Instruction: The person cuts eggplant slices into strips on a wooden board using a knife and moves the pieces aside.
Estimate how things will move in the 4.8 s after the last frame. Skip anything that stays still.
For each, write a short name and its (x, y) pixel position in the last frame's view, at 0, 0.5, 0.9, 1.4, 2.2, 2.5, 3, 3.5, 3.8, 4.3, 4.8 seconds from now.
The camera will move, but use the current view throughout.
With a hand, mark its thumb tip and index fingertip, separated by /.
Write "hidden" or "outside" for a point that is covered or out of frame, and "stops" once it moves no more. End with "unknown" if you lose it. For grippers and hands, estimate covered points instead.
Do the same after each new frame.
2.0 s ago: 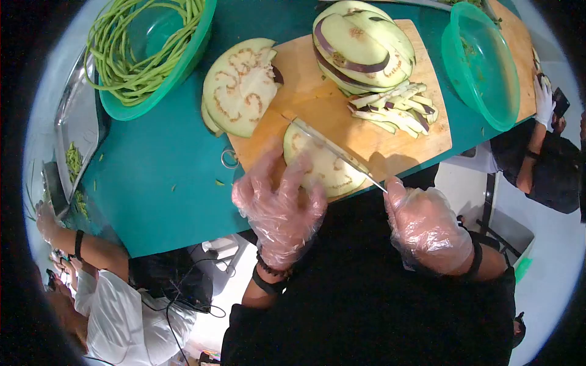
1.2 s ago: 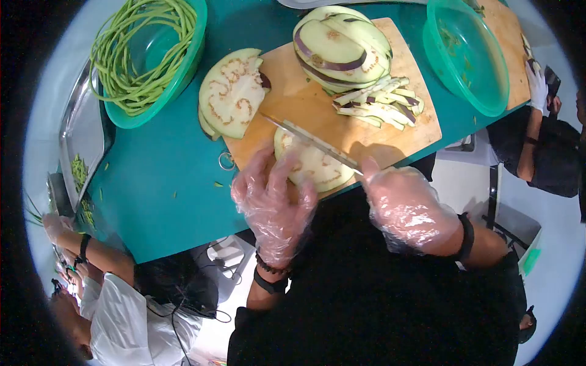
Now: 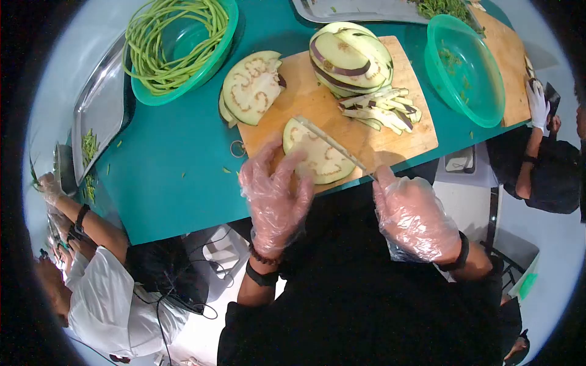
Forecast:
kitchen knife with green handle: (349, 157) (344, 164) (346, 166) (347, 163) (366, 150) (350, 163) (350, 163) (349, 163) (350, 164) (350, 162) (336, 152)
right hand: (381, 193)/(385, 183) (381, 198)/(381, 187) (385, 205)/(384, 188) (374, 194)/(382, 188) (385, 182)/(396, 183) (375, 191)/(386, 189) (372, 190)/(384, 187) (370, 189)/(383, 186) (370, 190)/(383, 188) (362, 186)/(381, 182) (344, 170)/(363, 173)

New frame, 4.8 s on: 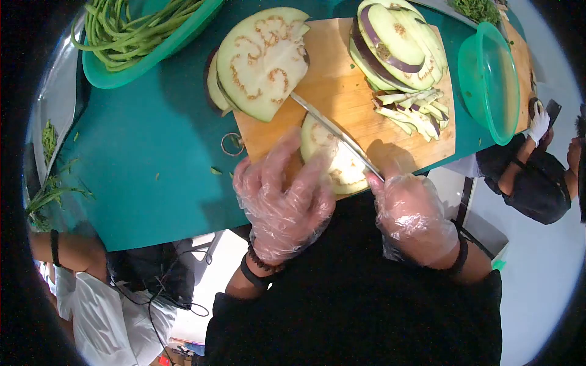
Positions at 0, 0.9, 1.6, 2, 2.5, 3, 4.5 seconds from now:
kitchen knife with green handle: (357, 153) (393, 139) (430, 156) (433, 172) (448, 174) (454, 152) (359, 180)
left hand: (317, 185)/(322, 158) (311, 179)/(315, 160) (410, 174)/(408, 145) (429, 162)/(428, 130) (451, 187)/(442, 160) (318, 181)/(310, 141) (313, 181)/(314, 160)
right hand: (367, 178)/(385, 181) (407, 174)/(413, 167) (452, 172)/(465, 157) (456, 187)/(469, 176) (466, 187)/(478, 178) (462, 191)/(470, 184) (391, 238)/(380, 204)

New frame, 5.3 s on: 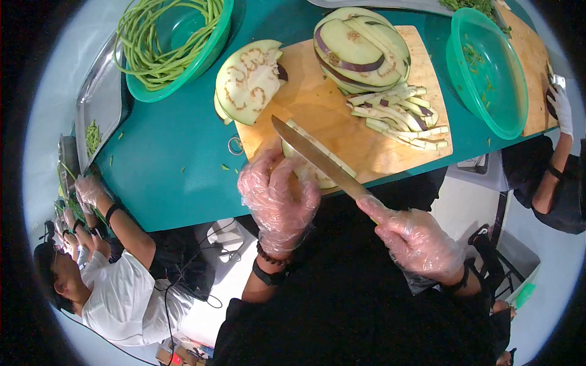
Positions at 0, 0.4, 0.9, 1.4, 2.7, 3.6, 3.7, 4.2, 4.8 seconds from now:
kitchen knife with green handle: (335, 174) (331, 173) (332, 171) (332, 167) (358, 145) (335, 172) stops
right hand: (381, 233)/(360, 203) (377, 233)/(355, 202) (379, 231)/(358, 199) (376, 222)/(357, 189) (388, 202)/(374, 167) (379, 231)/(360, 197) (381, 231)/(361, 199) (378, 230)/(361, 197) (376, 235)/(358, 199)

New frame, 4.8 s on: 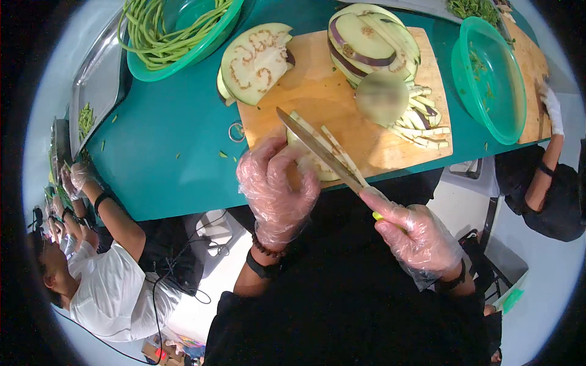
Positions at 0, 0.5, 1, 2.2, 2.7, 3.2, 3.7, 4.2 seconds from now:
kitchen knife with green handle: (336, 166) (331, 160) (328, 157) (377, 139) (395, 133) (420, 151) (365, 163) (330, 161)
thin eggplant strips: (336, 147) (336, 147) (336, 147) (381, 121) (407, 118) (374, 118) stops
left hand: (303, 169)/(293, 148) (301, 168)/(293, 148) (302, 169)/(296, 147) (300, 169)/(296, 148) (408, 183)/(414, 142) (323, 176)/(312, 136) (310, 180)/(298, 151) (306, 179)/(301, 155)
right hand: (377, 229)/(361, 190) (371, 225)/(356, 190) (367, 216)/(350, 182) (420, 194)/(408, 163) (444, 183)/(429, 165) (445, 215)/(449, 176) (383, 214)/(377, 170) (370, 219)/(356, 179)

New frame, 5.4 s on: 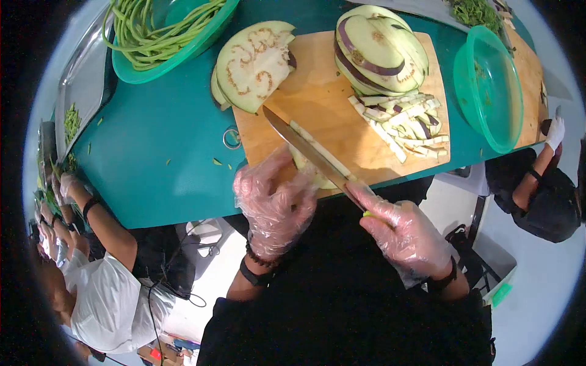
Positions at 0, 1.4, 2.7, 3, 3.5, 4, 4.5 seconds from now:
kitchen knife with green handle: (324, 166) (394, 152) (330, 182) (331, 178) (338, 181) (337, 179) (324, 161)
left hand: (307, 188)/(309, 172) (406, 201)/(420, 154) (308, 188)/(307, 176) stops
right hand: (364, 224)/(349, 184) (431, 204)/(416, 181) (367, 239)/(361, 192) (367, 238)/(361, 191) (375, 240)/(367, 195) (375, 233)/(365, 190) (356, 210)/(349, 169)

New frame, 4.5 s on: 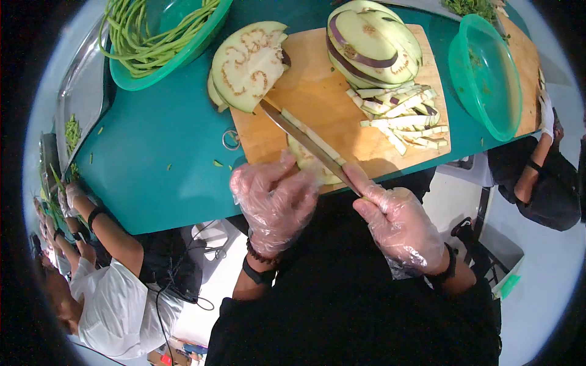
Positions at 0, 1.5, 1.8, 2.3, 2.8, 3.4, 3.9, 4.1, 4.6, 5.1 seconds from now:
kitchen knife with green handle: (323, 156) (346, 182) (345, 182) (343, 180) (335, 172) (343, 173) (341, 177) (340, 178) (334, 182) (338, 184)
long eggplant strip: (313, 136) (319, 162) (318, 159) (319, 158) (334, 144) stops
right hand: (357, 205)/(349, 164) (380, 234)/(368, 196) (381, 233)/(368, 196) (378, 227)/(366, 191) (367, 216)/(356, 181) (376, 212)/(364, 179) (375, 224)/(362, 191) (374, 227)/(362, 193) (370, 229)/(361, 193) (374, 232)/(368, 203)

